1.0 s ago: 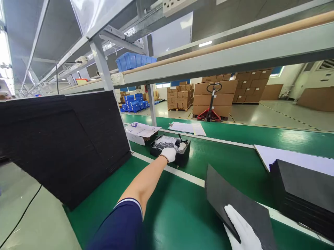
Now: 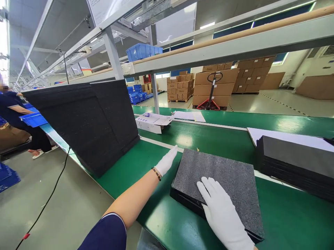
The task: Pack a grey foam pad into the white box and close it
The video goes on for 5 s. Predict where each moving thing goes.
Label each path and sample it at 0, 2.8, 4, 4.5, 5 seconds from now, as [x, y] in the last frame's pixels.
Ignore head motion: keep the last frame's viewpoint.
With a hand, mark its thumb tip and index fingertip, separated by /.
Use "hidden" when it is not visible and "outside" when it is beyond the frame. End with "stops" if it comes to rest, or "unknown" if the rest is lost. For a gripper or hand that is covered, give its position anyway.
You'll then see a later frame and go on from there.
grey foam pad: [217, 187] [263, 215] hidden hidden hidden
black tray with pump parts: [190, 204] [233, 244] hidden [196, 158] [198, 146]
white printed cardboard box: [153, 123] [168, 173] [185, 182] [179, 165] [198, 168]
right hand: [207, 197]/[197, 180] [217, 192]/[217, 176] unknown

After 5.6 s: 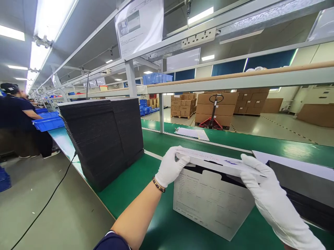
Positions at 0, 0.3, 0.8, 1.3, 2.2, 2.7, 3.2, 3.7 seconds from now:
white printed cardboard box: [211, 191] [210, 189] [207, 188] [206, 188] [205, 181] [294, 235] outside outside
left hand: [188, 156]/[183, 148] [188, 163]/[190, 157] [184, 160]/[191, 156] [209, 159]/[208, 153] [194, 157]/[196, 152] unknown
right hand: [239, 168]/[241, 157] [239, 181]/[233, 170] [220, 183]/[212, 166] [212, 181]/[208, 171] [192, 222]/[179, 214] unknown

